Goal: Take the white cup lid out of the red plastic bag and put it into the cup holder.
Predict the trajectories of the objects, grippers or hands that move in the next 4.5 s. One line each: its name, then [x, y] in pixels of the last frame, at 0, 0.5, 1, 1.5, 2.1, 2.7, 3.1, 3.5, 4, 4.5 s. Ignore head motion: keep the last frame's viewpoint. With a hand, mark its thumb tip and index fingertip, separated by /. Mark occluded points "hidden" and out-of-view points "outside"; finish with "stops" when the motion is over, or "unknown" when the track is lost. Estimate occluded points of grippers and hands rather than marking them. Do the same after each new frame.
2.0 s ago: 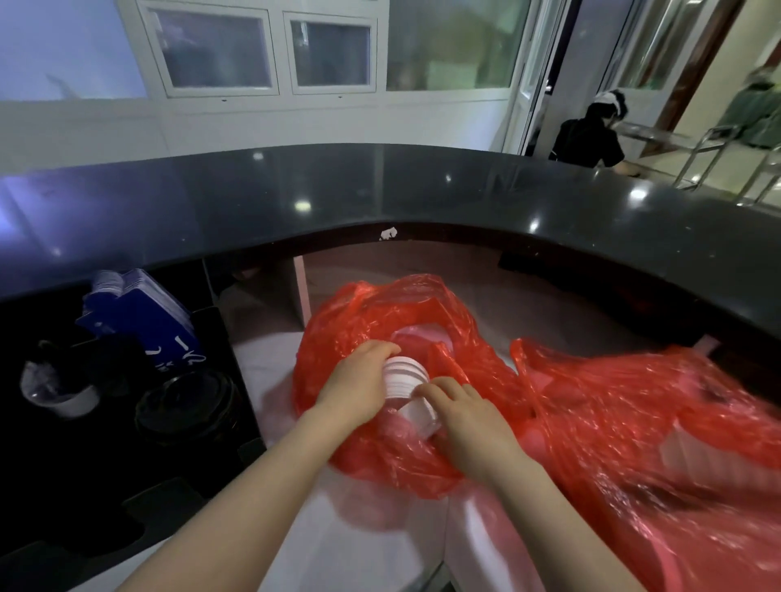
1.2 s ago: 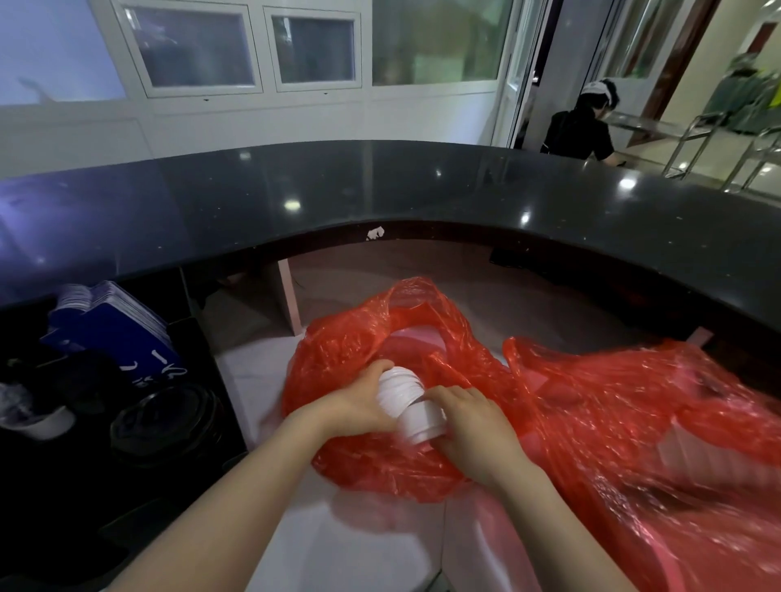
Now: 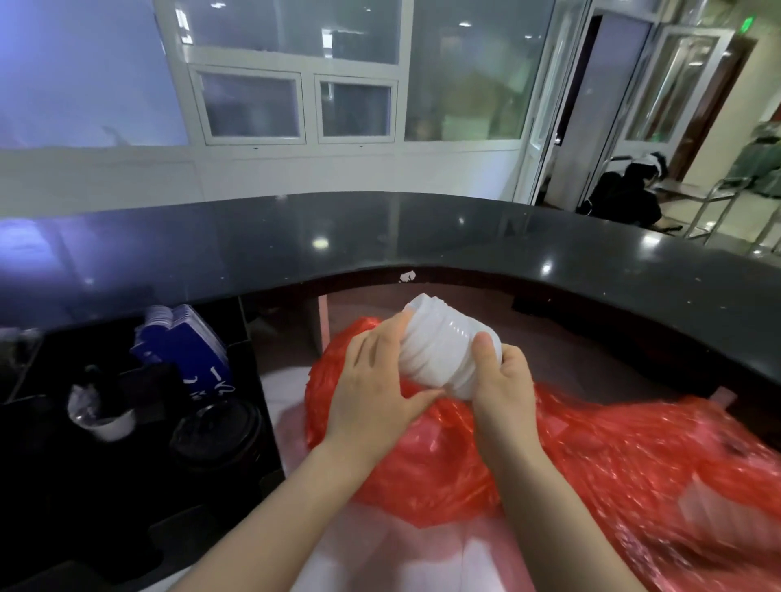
stack of white cup lids: [445, 347] [311, 342] [62, 417] outside outside hidden hidden hidden hidden hidden
left hand: [448, 389]/[407, 309] [306, 403]/[257, 310] [63, 495]/outside [30, 563]/outside outside unknown
right hand: [481, 333]/[473, 346] [343, 337]/[353, 319] [148, 389]/[127, 381] [16, 517]/[66, 428] outside unknown

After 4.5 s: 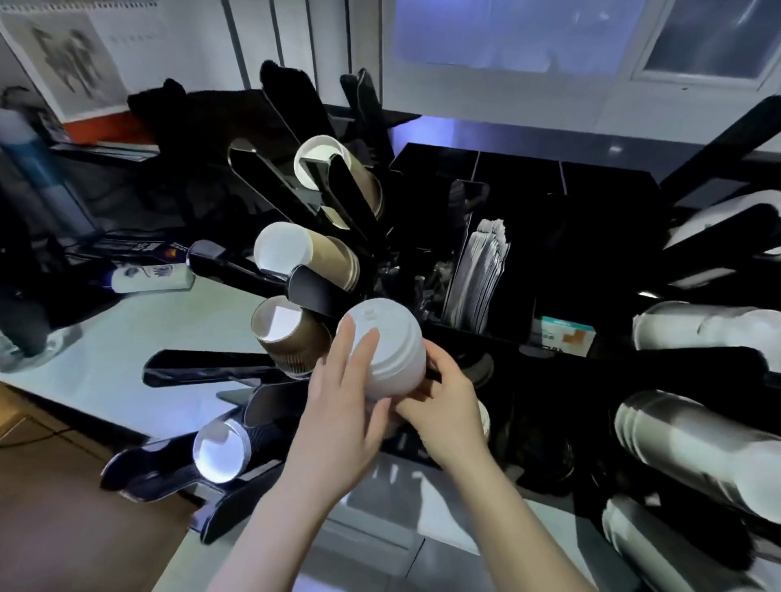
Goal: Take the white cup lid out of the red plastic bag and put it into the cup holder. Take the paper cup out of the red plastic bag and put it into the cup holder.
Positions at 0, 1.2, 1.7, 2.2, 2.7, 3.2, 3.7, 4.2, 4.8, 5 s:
stack of white cup lids: [384, 350] [475, 386] [480, 387] [471, 394] [469, 396] [470, 402] [464, 400] stops
left hand: [385, 397]/[376, 330] [446, 425]/[471, 372] [451, 430]/[476, 369] [443, 433]/[460, 371] [431, 442]/[451, 378] [430, 449]/[452, 390] [434, 444]/[449, 378] [432, 497]/[442, 422] outside unknown
right hand: [396, 408]/[408, 342] [454, 429]/[504, 393] [468, 429]/[494, 402] [481, 435]/[484, 424] [485, 430]/[492, 444] [497, 438]/[508, 430] [477, 436]/[474, 421] [495, 487]/[488, 448] outside unknown

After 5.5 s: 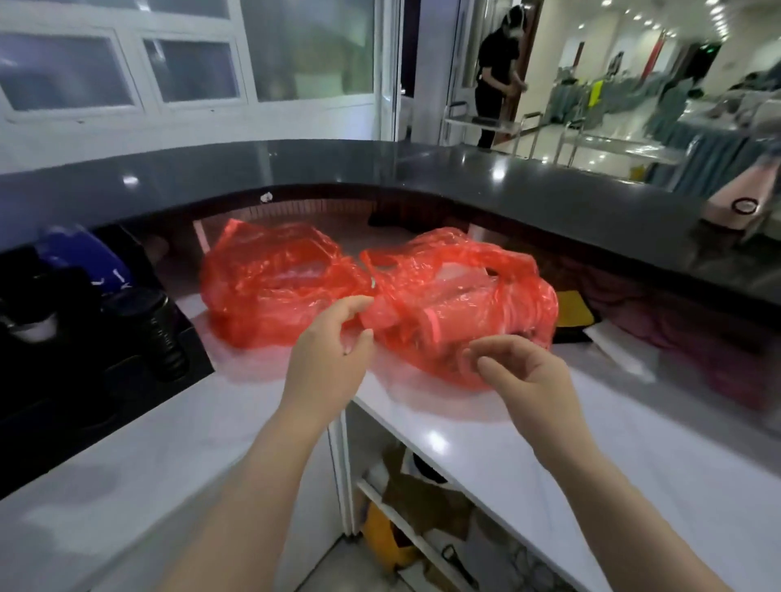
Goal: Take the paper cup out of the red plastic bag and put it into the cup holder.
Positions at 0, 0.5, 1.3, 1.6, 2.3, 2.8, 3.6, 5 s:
red plastic bag of cups: [461, 305] [456, 317] [468, 319] [466, 321] [456, 328] [458, 322] [459, 314] [459, 314]
stack of tan paper cups: [470, 317] [470, 317] [470, 317] [485, 313] [503, 314] [503, 315] [539, 241] hidden
left hand: [368, 330]/[377, 295] [442, 284]/[449, 263] [453, 324]/[435, 321] [451, 332]/[451, 297] [523, 315]/[495, 280] [519, 320]/[498, 281] [565, 219]/[532, 186] unknown
right hand: [476, 359]/[466, 347] [484, 277]/[475, 261] [556, 326]/[562, 297] [553, 321]/[555, 327] [561, 312]/[570, 325] [563, 305]/[546, 296] [533, 286]/[555, 242] unknown

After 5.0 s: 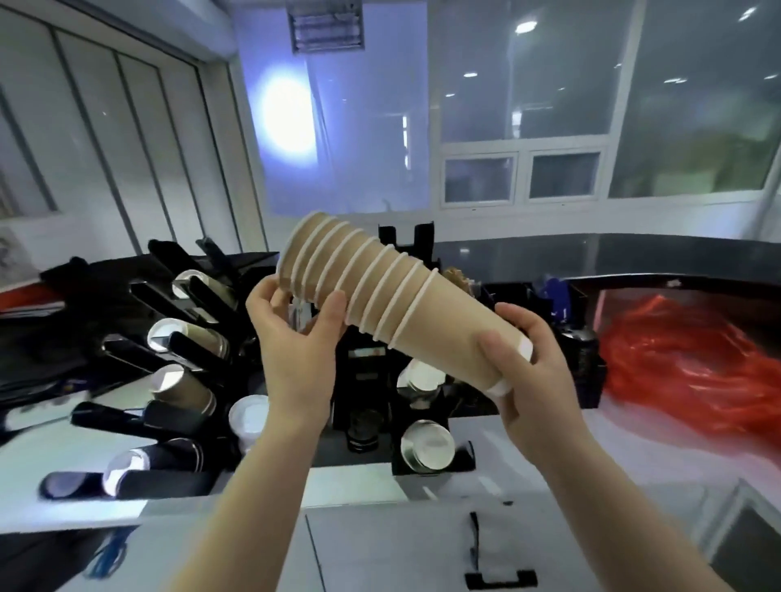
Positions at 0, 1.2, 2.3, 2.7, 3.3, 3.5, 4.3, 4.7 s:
stack of tan paper cups: [400, 300] [150, 210] [170, 262] [182, 268] stops
left hand: [340, 291]/[293, 270] [143, 262]/[149, 254] [121, 274]/[132, 262] [85, 253]/[91, 239] [356, 239]/[369, 231] [565, 266]/[595, 254] outside outside
right hand: [477, 347]/[489, 307] [120, 196]/[157, 148] [140, 271]/[147, 227] [143, 264]/[160, 221] [427, 280]/[418, 268] [703, 332]/[681, 314] outside outside

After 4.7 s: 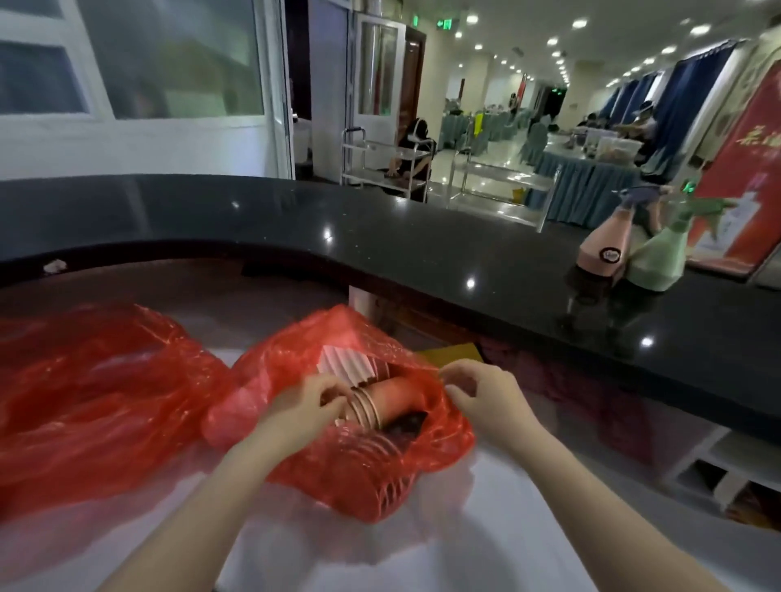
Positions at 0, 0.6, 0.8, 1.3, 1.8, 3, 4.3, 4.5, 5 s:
stack of tan paper cups: [381, 403] [359, 401] [362, 404] [365, 340] [398, 286] hidden hidden hidden hidden
left hand: [344, 400]/[352, 407] [319, 427]/[306, 443] [317, 423]/[305, 433] [308, 362]/[315, 340] [308, 299]/[330, 285] unknown
right hand: [446, 387]/[433, 376] [407, 391]/[418, 375] [406, 381]/[418, 385] [423, 323]/[433, 301] [410, 305]/[408, 269] unknown

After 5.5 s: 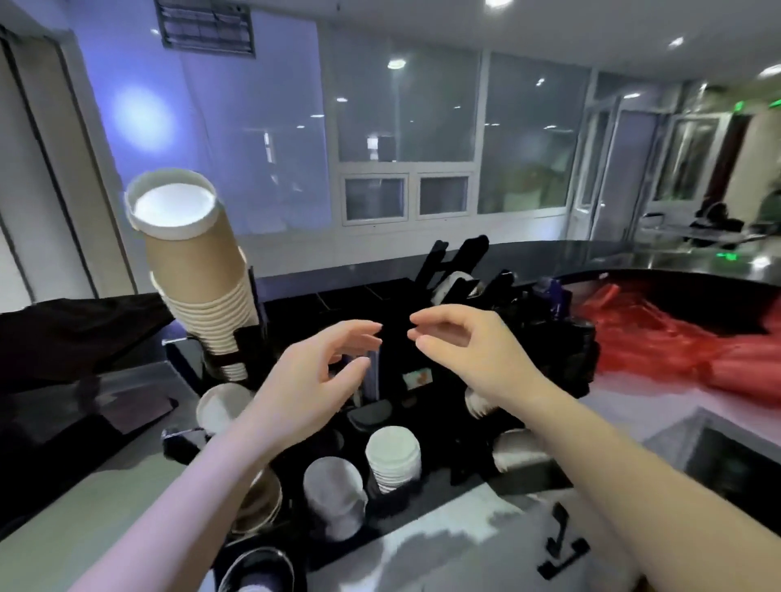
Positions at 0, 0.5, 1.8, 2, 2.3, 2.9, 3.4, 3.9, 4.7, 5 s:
red plastic bag of cups: [744, 369] [744, 369] outside outside outside outside outside outside outside outside
left hand: [363, 357]/[387, 324] [718, 312]/[744, 288] outside outside outside/[771, 355] [780, 379]/[762, 343] outside [767, 369]/[777, 341] outside/[761, 271] outside
right hand: [418, 341]/[410, 320] outside outside outside outside outside outside outside outside outside

